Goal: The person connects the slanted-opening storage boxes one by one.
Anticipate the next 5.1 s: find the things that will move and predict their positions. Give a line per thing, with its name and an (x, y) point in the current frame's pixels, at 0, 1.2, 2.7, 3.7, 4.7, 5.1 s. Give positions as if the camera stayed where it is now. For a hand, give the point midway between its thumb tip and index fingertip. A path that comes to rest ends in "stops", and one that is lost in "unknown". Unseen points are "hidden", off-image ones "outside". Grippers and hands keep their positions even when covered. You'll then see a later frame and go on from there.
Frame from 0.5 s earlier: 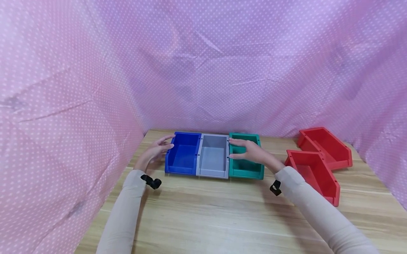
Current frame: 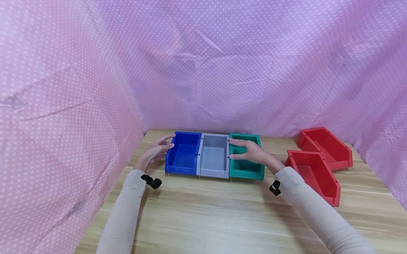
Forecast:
red storage bin: (313, 176) (313, 176) (313, 176) (314, 177) (306, 174) (300, 168)
right hand: (229, 149) (228, 150) (267, 146) (327, 167) (318, 162) (312, 155)

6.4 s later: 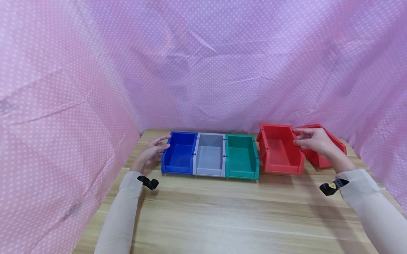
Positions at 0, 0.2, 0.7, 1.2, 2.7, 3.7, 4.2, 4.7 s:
right hand: (294, 136) (293, 136) (292, 137) (291, 137) (289, 139) (267, 141) (264, 145) (264, 146)

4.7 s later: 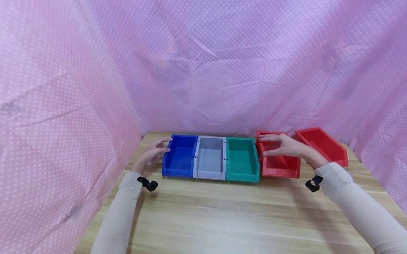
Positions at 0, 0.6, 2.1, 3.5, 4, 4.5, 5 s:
red storage bin: (279, 156) (278, 156) (277, 159) (277, 160) (276, 163) stops
right hand: (264, 148) (263, 149) (261, 152) (259, 152) (258, 155) stops

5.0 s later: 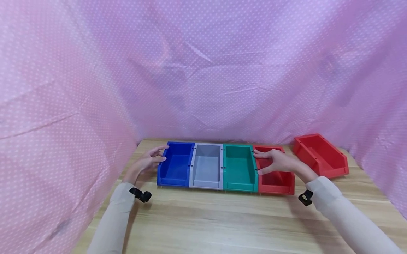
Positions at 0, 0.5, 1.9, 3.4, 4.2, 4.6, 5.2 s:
red storage bin: (321, 155) (321, 155) (322, 156) (315, 163) (315, 162) (312, 161) (311, 162)
right hand: (256, 164) (257, 163) (333, 145) (331, 157) (332, 155) (329, 152) (327, 152)

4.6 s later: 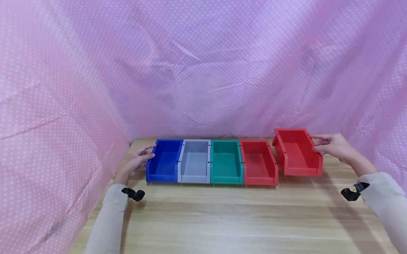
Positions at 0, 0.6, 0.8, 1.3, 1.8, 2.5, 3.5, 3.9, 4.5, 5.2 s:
right hand: (313, 143) (312, 143) (312, 143) (310, 145) (308, 146) (308, 147) (307, 146) (292, 142) (277, 149) (277, 150)

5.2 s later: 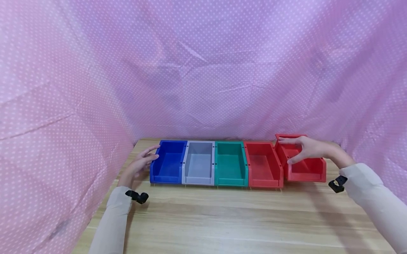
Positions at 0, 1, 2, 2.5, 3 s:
red storage bin: (301, 159) (299, 164) (298, 167) stops
right hand: (284, 153) (280, 159) stops

